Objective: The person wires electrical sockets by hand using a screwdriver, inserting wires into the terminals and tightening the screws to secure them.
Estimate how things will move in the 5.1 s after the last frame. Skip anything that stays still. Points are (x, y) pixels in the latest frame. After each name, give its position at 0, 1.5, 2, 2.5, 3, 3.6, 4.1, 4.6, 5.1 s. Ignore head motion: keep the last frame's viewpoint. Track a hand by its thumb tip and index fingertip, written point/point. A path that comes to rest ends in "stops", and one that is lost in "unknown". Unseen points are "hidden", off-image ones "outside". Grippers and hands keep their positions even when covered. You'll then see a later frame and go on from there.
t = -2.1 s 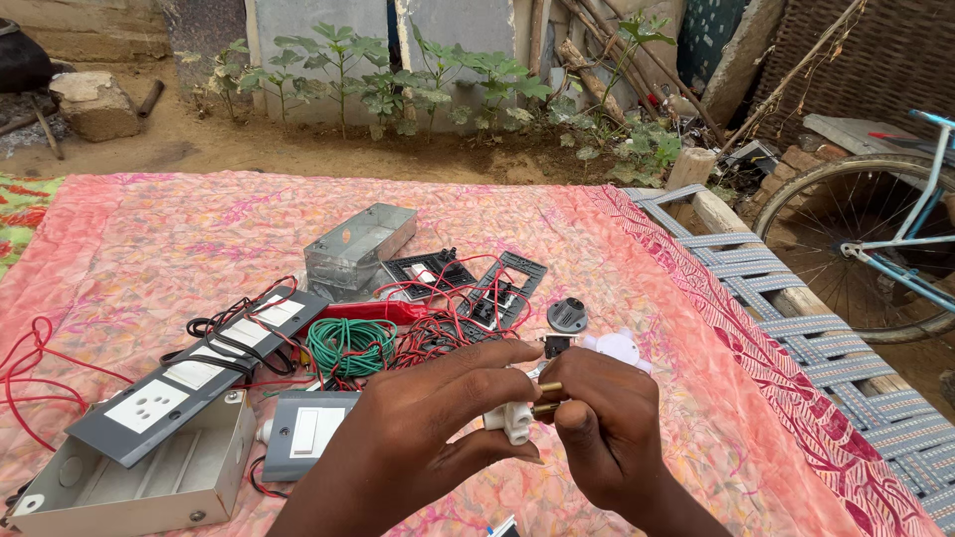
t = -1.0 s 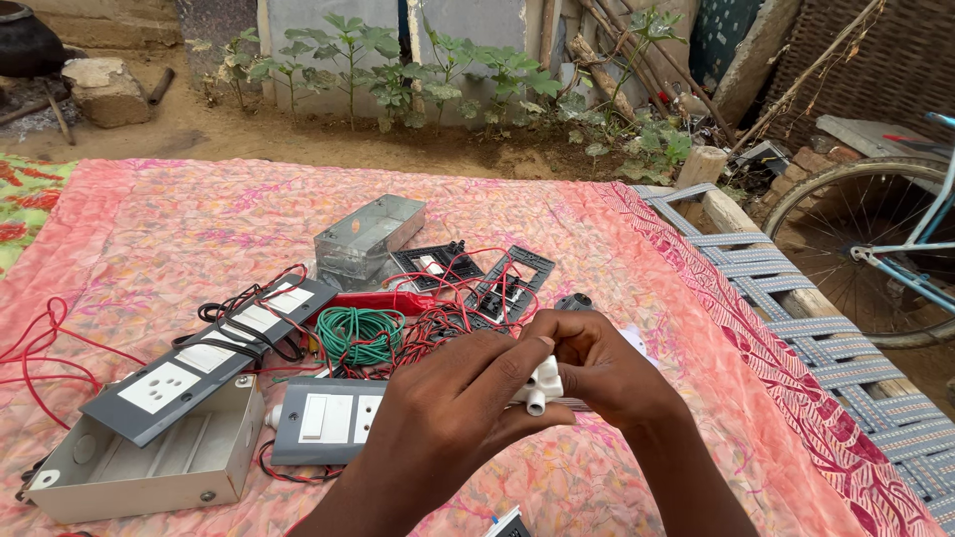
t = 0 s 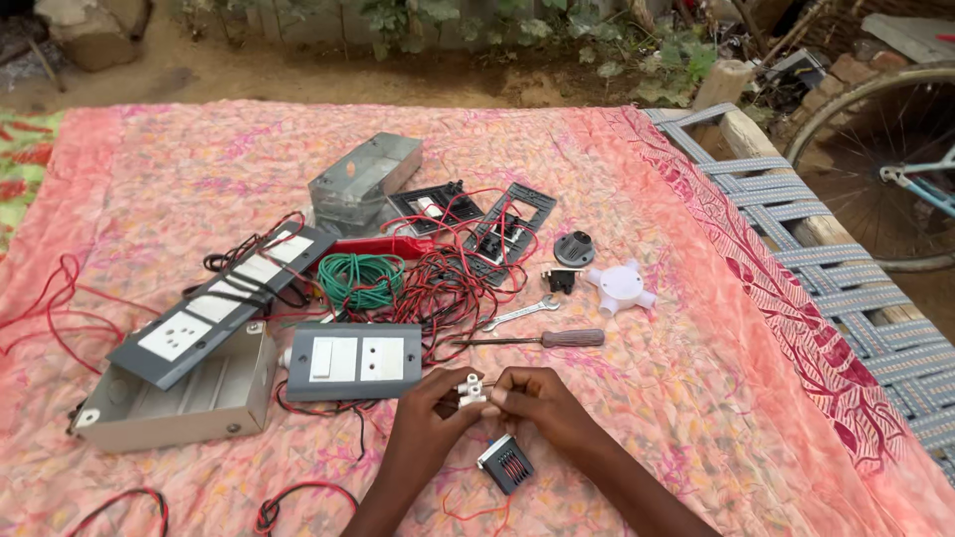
white three-pin plug adapter: (473, 391) (455, 443) (451, 435) (440, 430) (443, 427) (439, 429) (440, 430) (441, 437) (442, 443)
screwdriver with purple-brown handle: (534, 340) (534, 340) (538, 374) (539, 390) (539, 388) (539, 392) (536, 392) stops
left hand: (485, 410)/(476, 379) (467, 451)/(459, 425) (463, 443)/(452, 422) (456, 440)/(455, 412) (458, 437)/(458, 409) (453, 438)/(454, 408) (454, 438)/(456, 410) (456, 446)/(458, 412) (452, 453)/(460, 413)
right hand: (493, 391)/(493, 405) (502, 438)/(496, 416) (511, 424)/(517, 385) (521, 419)/(514, 408) (514, 418)/(512, 408) (520, 424)/(513, 413) (516, 423)/(514, 413) (523, 428)/(514, 415) (510, 423)/(517, 423)

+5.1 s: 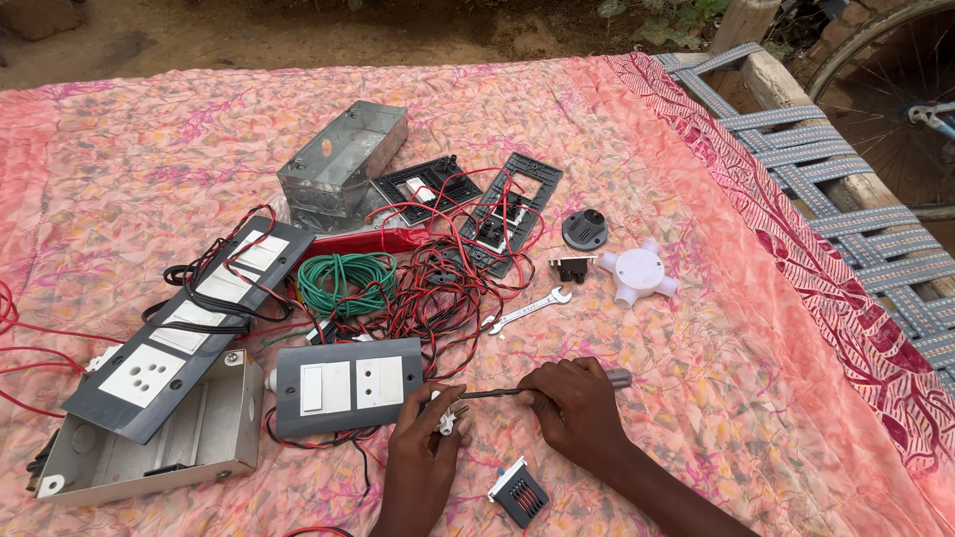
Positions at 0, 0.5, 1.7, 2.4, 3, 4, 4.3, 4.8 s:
left hand: (458, 430)/(462, 385) (464, 426)/(464, 385) (471, 421)/(461, 389) (472, 422)/(461, 379) (472, 423)/(458, 377) (472, 421)/(459, 381) (483, 430)/(476, 393) (482, 430)/(476, 395)

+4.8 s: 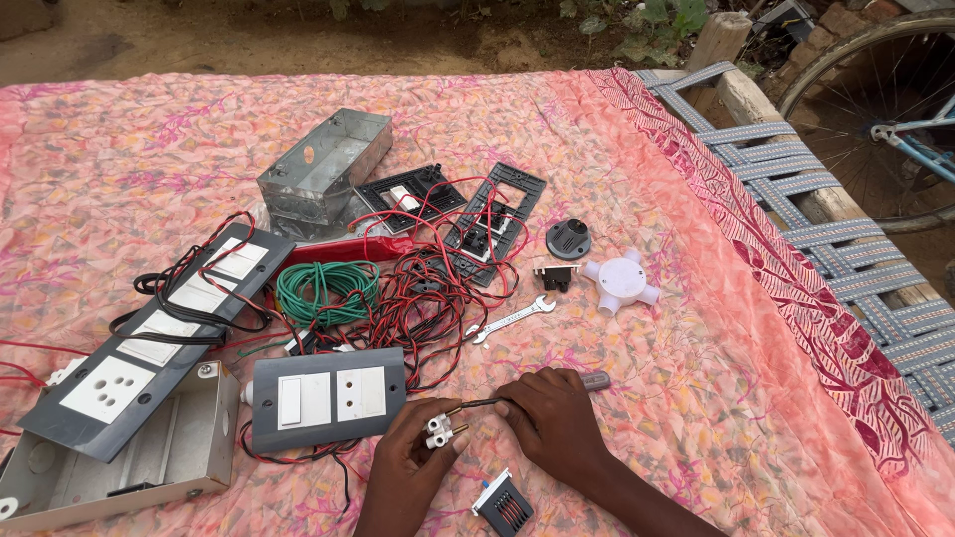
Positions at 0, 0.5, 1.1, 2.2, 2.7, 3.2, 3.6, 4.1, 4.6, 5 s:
white three-pin plug adapter: (440, 431) (443, 435) (422, 421) (418, 388) stops
screwdriver with purple-brown handle: (530, 394) (539, 392) (552, 382) (554, 408) (539, 388) (539, 388) (539, 388) (514, 349) (524, 344) (523, 331)
white and black socket module: (555, 277) (555, 277) (555, 277) (555, 277) (555, 277) (518, 322) (437, 399) (423, 399) stops
left hand: (464, 443)/(458, 407) (464, 448)/(463, 411) (443, 429)/(431, 388) (481, 460)/(488, 445) (481, 472)/(486, 459) (452, 443)/(432, 382) (437, 424)/(413, 379) (434, 423)/(415, 384) (436, 429)/(420, 384) (441, 430)/(424, 387)
right hand: (499, 406)/(501, 399) (500, 411)/(502, 398) (533, 385)/(536, 379) (502, 430)/(501, 409) (543, 352)/(548, 310) (514, 309)/(513, 327) (459, 410)/(454, 386) (500, 358)/(497, 353) (486, 381)/(487, 371) (497, 365)/(485, 365)

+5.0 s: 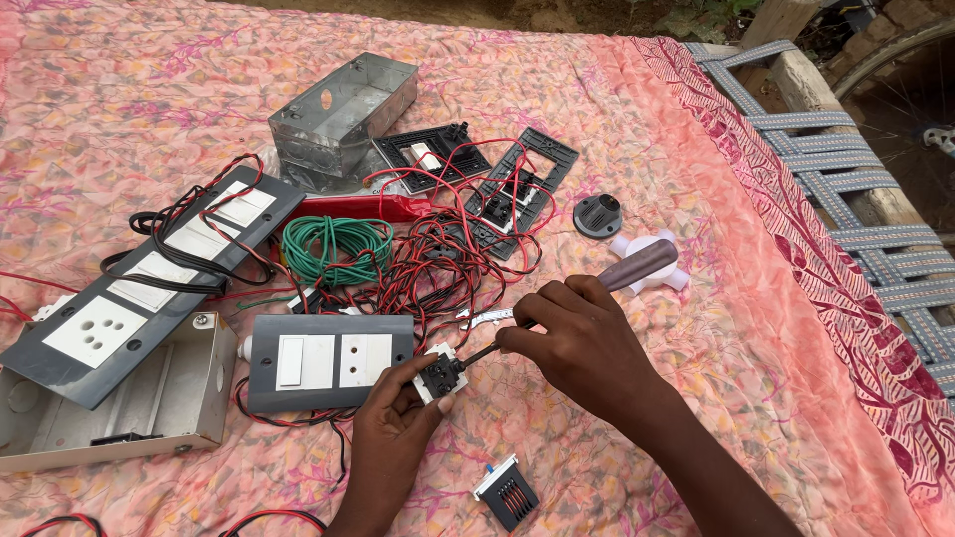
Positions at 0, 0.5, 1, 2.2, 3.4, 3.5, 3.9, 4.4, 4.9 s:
screwdriver with purple-brown handle: (564, 309) (572, 339) (580, 366) (548, 366) (573, 283) (574, 283) (562, 296) (579, 324) (578, 361)
white and black socket module: (439, 374) (442, 381) (435, 381) (472, 387) (466, 373) (467, 373) (464, 375) (462, 378) (458, 381)
left hand: (451, 404)/(436, 357) (449, 414)/(445, 366) (444, 407)/(444, 365) (468, 425)/(469, 375) (460, 404)/(455, 369) (459, 405)/(454, 369) (457, 407)/(453, 372) (461, 412)/(454, 376) (463, 414)/(436, 352)
right hand: (522, 343)/(510, 341) (502, 380)/(511, 384) (521, 384)/(515, 381) (490, 367)/(483, 349) (527, 326)/(518, 330) (528, 325)/(519, 329) (516, 333)/(517, 339) (521, 350)/(527, 352) (526, 372)/(511, 361)

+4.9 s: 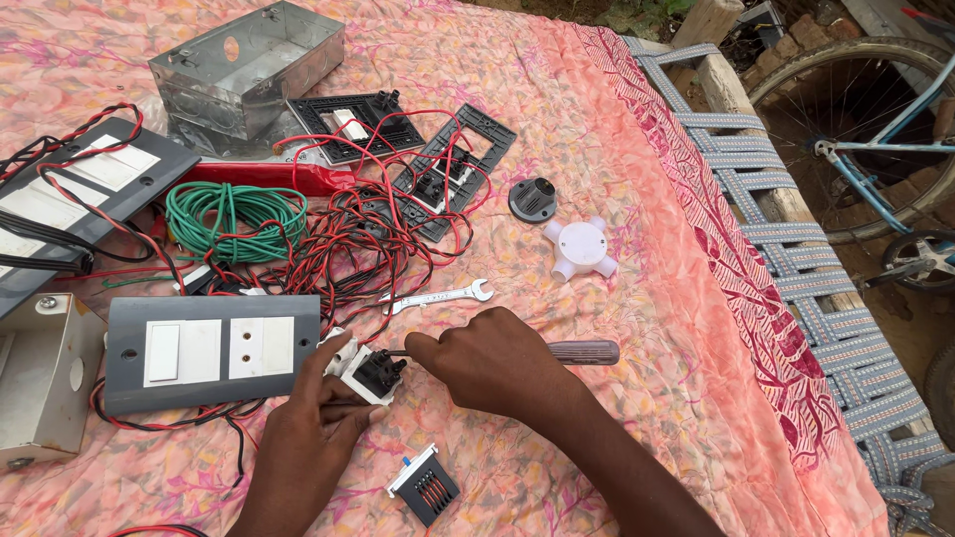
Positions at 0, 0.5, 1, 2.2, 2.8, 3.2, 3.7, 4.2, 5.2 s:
screwdriver with purple-brown handle: (504, 354) (501, 312) (496, 317) (483, 321) (484, 342) (502, 293) (388, 296) (428, 280) (414, 299)
white and black socket module: (375, 374) (377, 377) (382, 382) (375, 381) (382, 380) (379, 383) (364, 369) (318, 306) (257, 268)
left hand: (379, 411)/(351, 342) (378, 416)/(375, 354) (376, 418)/(377, 362) (379, 419)/(376, 369) (384, 422)/(379, 363) (370, 421)/(373, 364) (357, 391)/(349, 354) (337, 384)/(296, 323) (340, 391)/(299, 320)
right hand: (450, 364)/(435, 352) (436, 351)/(436, 348) (429, 357)/(436, 360) (409, 367)/(415, 372) (402, 348)/(414, 345) (546, 254)/(524, 258) (407, 334)/(421, 312) (449, 291)/(457, 280) (437, 317)/(451, 298)

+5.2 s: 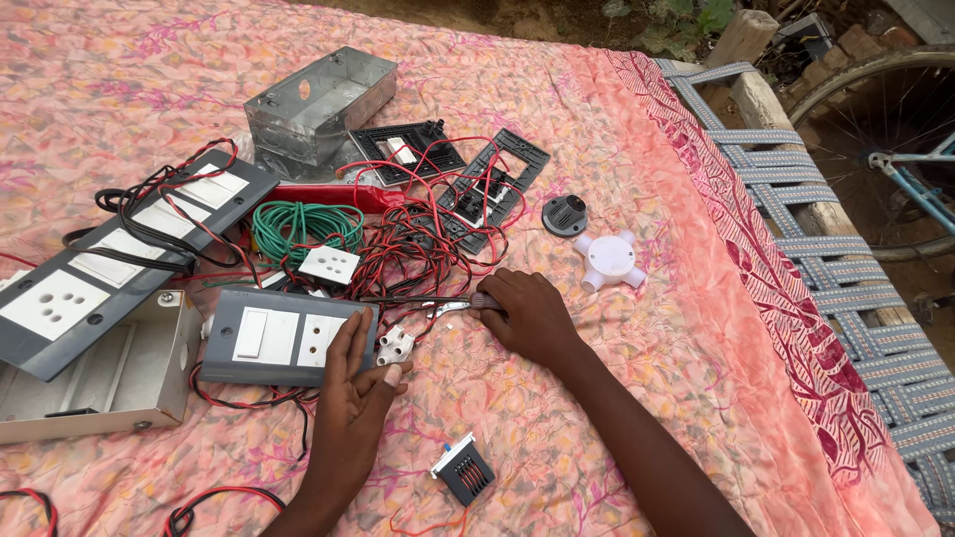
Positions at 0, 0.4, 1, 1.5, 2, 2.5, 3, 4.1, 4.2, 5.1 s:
white three-pin plug adapter: (394, 348) (394, 348) (394, 348) (394, 348) (394, 348) (394, 348) (395, 382) (343, 345) (344, 348) (302, 399)
screwdriver with purple-brown handle: (454, 300) (460, 303) (456, 300) (458, 300) (453, 296) (462, 316) (508, 297) (465, 357) (462, 370) (431, 410)
left hand: (392, 375)/(358, 315) (396, 377)/(360, 316) (400, 379)/(364, 315) (403, 382)/(366, 316) (384, 377)/(329, 310) (410, 408)/(371, 325) (410, 398)/(389, 351) (359, 369)/(338, 317) (359, 370)/(342, 320) (282, 379)/(284, 404)
right hand: (473, 316)/(486, 299) (472, 320)/(481, 294) (471, 316)/(481, 288) (473, 317)/(482, 291) (474, 309)/(479, 290) (478, 329)/(483, 308) (504, 300)/(493, 286) (443, 363)/(428, 345) (444, 373)/(433, 356) (400, 427)/(395, 412)

